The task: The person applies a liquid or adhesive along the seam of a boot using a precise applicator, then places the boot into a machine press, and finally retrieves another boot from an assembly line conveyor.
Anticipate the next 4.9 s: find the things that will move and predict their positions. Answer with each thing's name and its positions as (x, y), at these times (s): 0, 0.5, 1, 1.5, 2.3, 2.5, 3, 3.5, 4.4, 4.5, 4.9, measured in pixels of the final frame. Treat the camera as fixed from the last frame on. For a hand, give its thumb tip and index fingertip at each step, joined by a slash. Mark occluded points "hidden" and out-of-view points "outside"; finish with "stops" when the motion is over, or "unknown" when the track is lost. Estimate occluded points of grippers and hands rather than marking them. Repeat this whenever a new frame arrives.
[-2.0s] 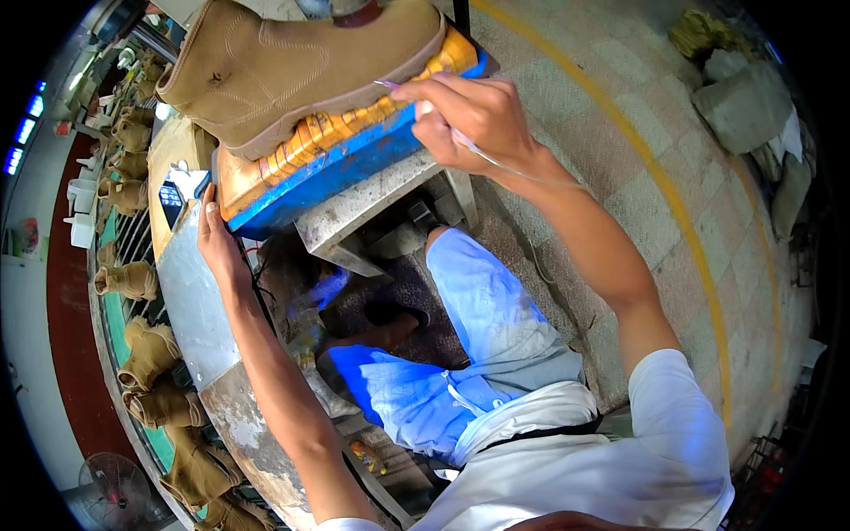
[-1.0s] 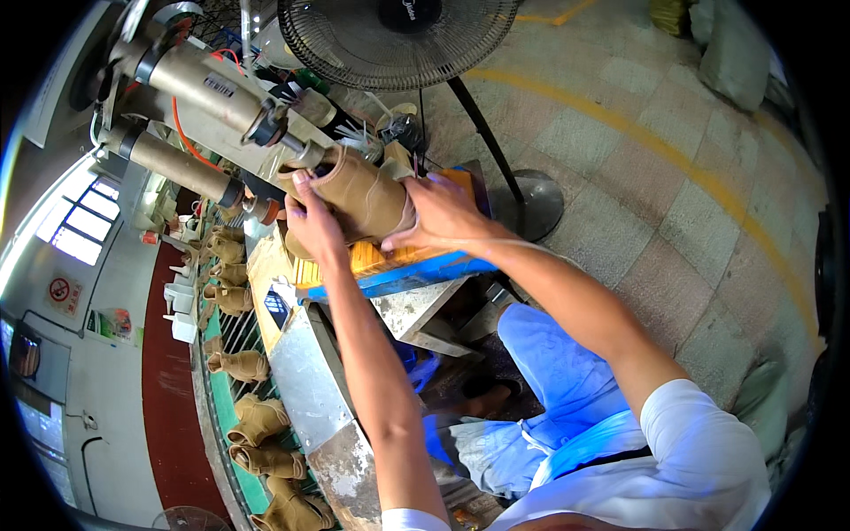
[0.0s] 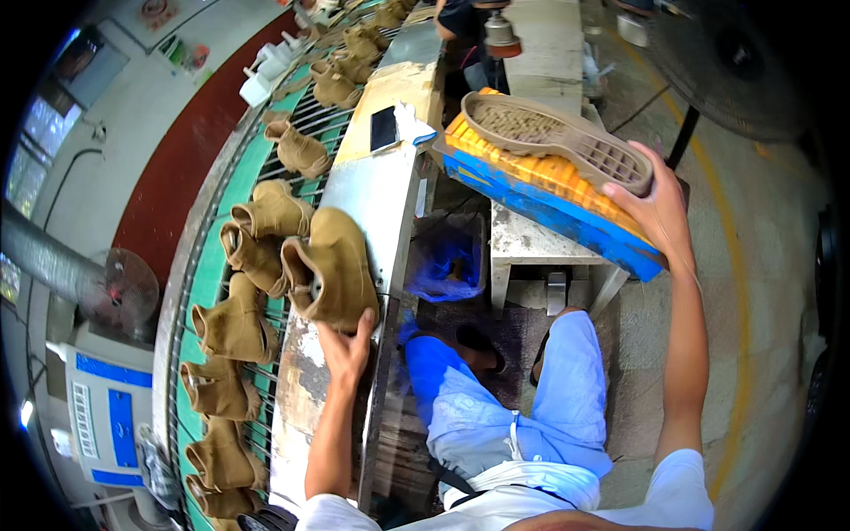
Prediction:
tan suede boot: (332, 269) (333, 129) (336, 109) stops
tan suede boot: (275, 212) (275, 212) (275, 212) (275, 212) (282, 188) (288, 177) (271, 149) (622, 287) (605, 377) stops
tan rubber sole: (558, 139) (569, 146) (571, 164) (579, 211) (247, 158) stops
tan rubber sole: hidden hidden hidden (307, 202) (319, 198) (323, 194) (335, 160) (474, 219) (567, 368) (574, 384) (570, 394)
orange and blue swivel press platform: (551, 192) (544, 183) (541, 184) (556, 169) stops
left hand: (364, 311)/(327, 290) (355, 151)/(318, 140) (354, 138)/(349, 134) (463, 166)/(464, 162) (309, 197)/(298, 214) (309, 177)/(282, 192) (313, 145)/(272, 161) (477, 233)/(542, 167) (557, 343)/(587, 334) (573, 349)/(588, 337) (579, 354)/(582, 342)
right hand: (609, 188)/(631, 146) (614, 188)/(643, 151) (612, 198)/(637, 156) (616, 238)/(628, 167) (628, 195)/(628, 176) (630, 197)/(630, 178) (587, 206)/(598, 153) (638, 350)/(672, 280) (613, 422)/(637, 401) (613, 423)/(636, 402) (603, 437)/(626, 415)

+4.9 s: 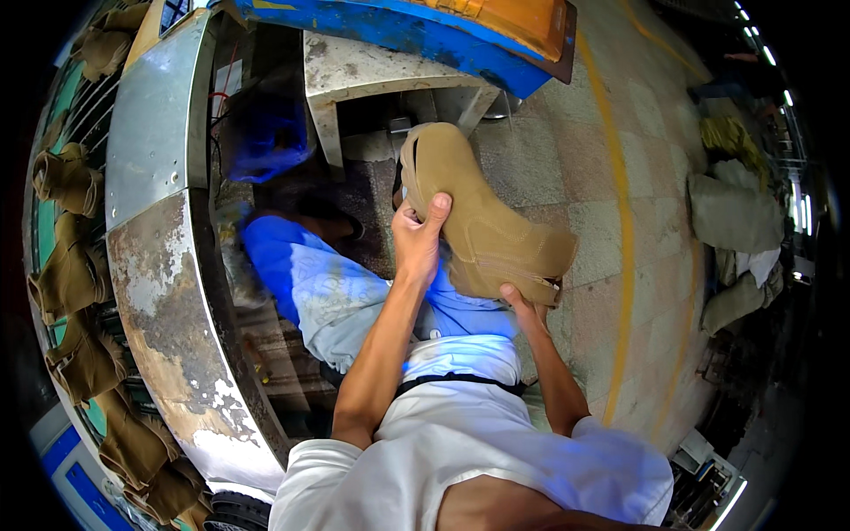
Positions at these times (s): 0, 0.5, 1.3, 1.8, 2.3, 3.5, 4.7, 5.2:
tan suede boot: (482, 219) (481, 228) (453, 236) (419, 69) outside outside outside outside
tan rubber sole: (445, 246) (448, 267) hidden hidden outside (384, 52) (408, 10) outside
thin purple applicator pen with tube: hidden hidden (531, 261) (584, 96) outside (583, 44) (605, 75) (632, 89)
black smartphone: (177, 9) (177, 9) (177, 9) (177, 9) (177, 9) (177, 9) (156, 32) (120, 41)
orange and blue swivel press platform: (425, 33) (425, 33) (425, 33) (425, 33) (425, 33) (384, 47) (415, 26) (405, 17)
left hand: (441, 195)/(442, 183) (445, 186)/(433, 160) (407, 187)/(397, 157) (267, 0)/outside outside (351, 105)/(331, 59) (187, 48)/(147, 50) (191, 57)/(97, 74)
right hand: (501, 286)/(519, 258) (490, 299)/(505, 271) (476, 305)/(494, 266) (504, 162)/(540, 89) outside (603, 84)/(574, 36) (632, 81)/(608, 60) (649, 92)/(635, 72)

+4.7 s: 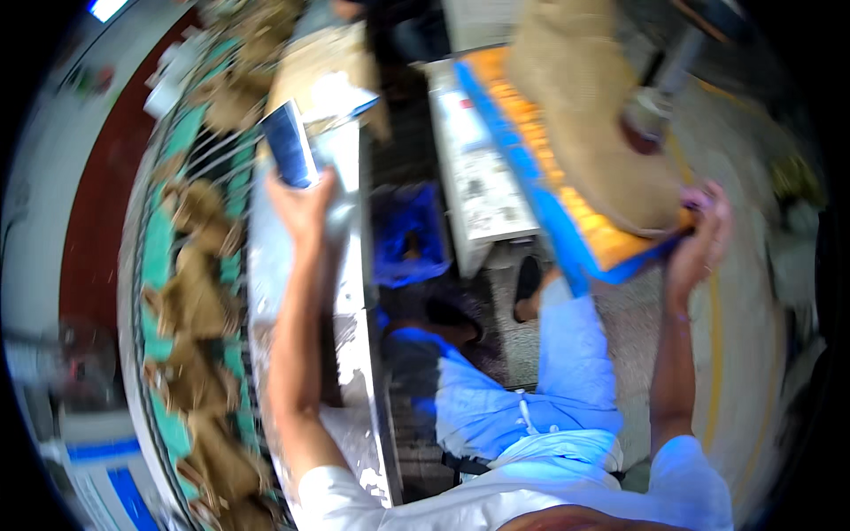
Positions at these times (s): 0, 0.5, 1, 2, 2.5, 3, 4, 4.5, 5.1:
tan suede boot: (595, 113) (588, 104) (588, 104) (588, 104) (588, 104) (588, 104) (551, 136) (582, 119) (567, 120)
tan rubber sole: (564, 179) (554, 150) (554, 150) (554, 150) (554, 150) (554, 150) (557, 183) (574, 156) (567, 172)
thin purple applicator pen with tube: (697, 199) (715, 200) (717, 201) (716, 201) (715, 201) (709, 210) (725, 319) (672, 274) (723, 291)
black smartphone: (290, 146) (278, 162) (270, 164) (266, 166) (265, 165) (300, 112) (352, 121) stops
orange and blue swivel press platform: (558, 179) (549, 171) (549, 171) (549, 171) (549, 171) (549, 171) (552, 198) (559, 174) (546, 184)
left hand: (327, 169)/(280, 162) (356, 193)/(253, 192) (357, 197)/(245, 199) (352, 196)/(241, 200) (350, 195)/(241, 199) (337, 116)/(307, 133) (624, 290)/(643, 252) (684, 278)/(687, 237) (656, 283)/(664, 247)
right hand: (717, 203)/(697, 181) (728, 203)/(714, 179) (730, 205)/(718, 182) (728, 205)/(716, 182) (727, 206)/(716, 182) (722, 221)/(703, 200) (723, 325)/(712, 285) (674, 269)/(665, 245) (719, 267)/(698, 249)

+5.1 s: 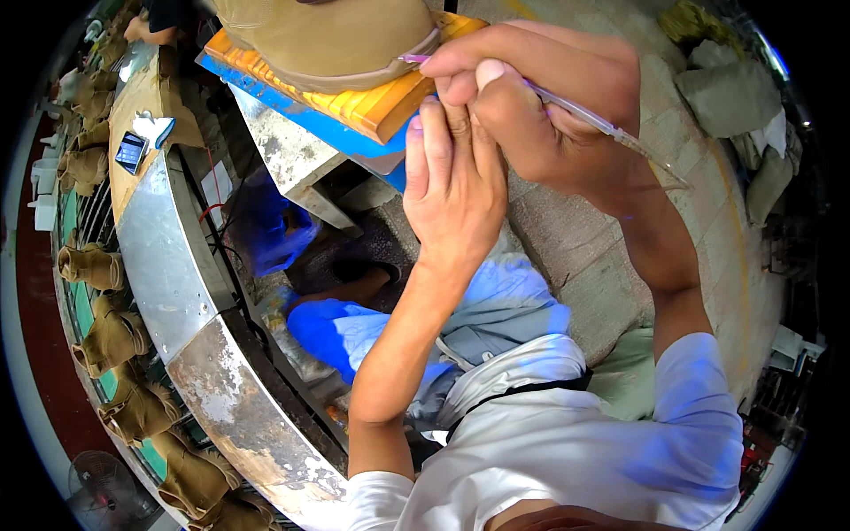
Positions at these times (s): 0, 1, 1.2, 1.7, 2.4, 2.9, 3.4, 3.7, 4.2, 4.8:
tan suede boot: (332, 33) (225, 90) (213, 80) (241, 45) (266, 25) (282, 28) (229, 49) (233, 41) (246, 27) (248, 42)
tan rubber sole: (339, 81) (238, 121) (229, 105) (255, 67) (279, 48) (311, 68) (255, 102) (260, 86) (275, 62) (277, 77)
thin purple applicator pen with tube: (531, 90) (318, 101) (294, 86) (324, 48) (408, 28) (405, 37) (345, 86) (316, 73) (365, 31) outside
orange and blue swivel press platform: (339, 104) (277, 146) (276, 121) (298, 98) (312, 90) (315, 93) (279, 143) (281, 124) (295, 103) (295, 101)
left hand: (484, 142)/(466, 95) (215, 207)/(198, 172) (177, 194)/(173, 164) (227, 131)/(158, 143) (213, 127)/(157, 121) (368, 167)/(366, 149) (211, 210)/(217, 192) (179, 178)/(190, 162) (179, 174)/(182, 161) (168, 181)/(164, 166)
right hand: (492, 59)/(447, 57) (293, 96)/(266, 97) (277, 83)/(260, 81) (313, 47)/(293, 41) (392, 24)/(372, 17) (371, 29)/(352, 31) (319, 76)/(297, 74) (302, 69)/(284, 59) (350, 32)/(338, 19) outside

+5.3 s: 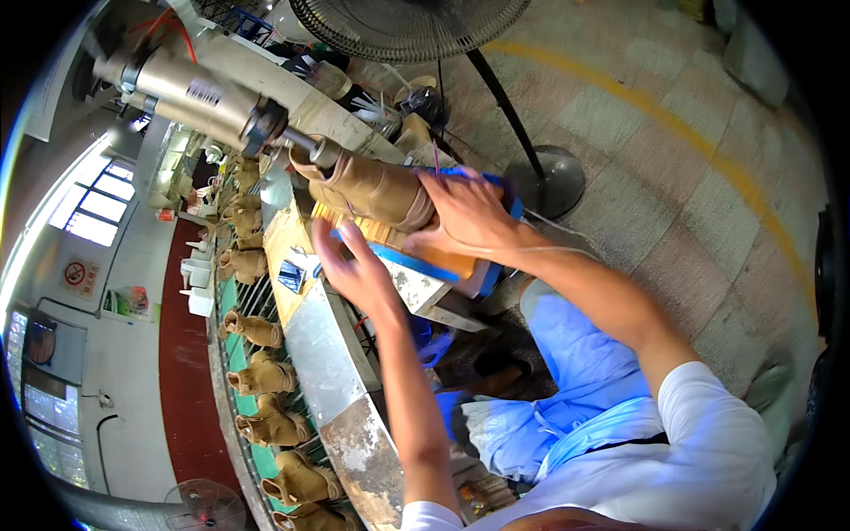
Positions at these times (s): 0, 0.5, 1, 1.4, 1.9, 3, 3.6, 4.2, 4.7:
tan suede boot: (365, 186) (299, 252) (316, 395) (290, 355) (244, 307) (250, 306) (250, 306) hidden hidden
tan suede boot: (263, 377) (263, 377) (263, 377) (263, 377) (263, 377) (251, 373) (313, 434) (471, 349) (549, 319)
tan rubber sole: (414, 216) (430, 175) (387, 204) (383, 210) (363, 225) (226, 343) stops
orange and blue swivel press platform: (405, 246) (413, 246) (390, 256) (389, 258) (384, 255) (468, 264) stops
left hand: (341, 229)/(331, 222) (248, 284)/(251, 267) (286, 418)/(294, 401) (329, 362)/(314, 367) (270, 297)/(254, 313) (273, 347)/(269, 367) (354, 430)/(329, 437) (432, 384)/(453, 338) (512, 348)/(538, 312)
right hand: (409, 241)/(420, 172) (418, 217)/(409, 160) (422, 211)/(412, 159) (430, 206)/(419, 157) (411, 220)/(422, 157) (457, 197)/(449, 180) (381, 440)/(356, 392) (541, 370)/(536, 318) (594, 348)/(598, 309)

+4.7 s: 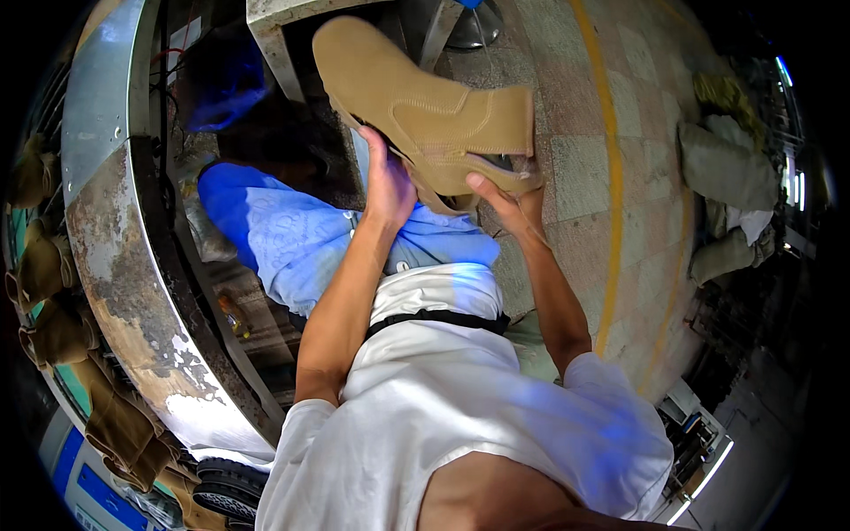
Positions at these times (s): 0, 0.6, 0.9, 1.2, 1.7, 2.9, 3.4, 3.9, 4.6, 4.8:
tan suede boot: (422, 117) (447, 144) (447, 145) (445, 149) (438, 173) hidden hidden hidden outside outside
thin purple applicator pen with tube: hidden hidden hidden hidden hidden outside outside outside (620, 15) outside
left hand: (360, 126)/(406, 104) (404, 132)/(411, 120) (404, 133)/(394, 116) (399, 134)/(381, 112) (390, 123)/(364, 87) unknown
right hand: (469, 179)/(487, 141) (488, 207)/(505, 178) (486, 216)/(499, 191) (483, 221)/(495, 196) (464, 251)/(479, 221) unknown

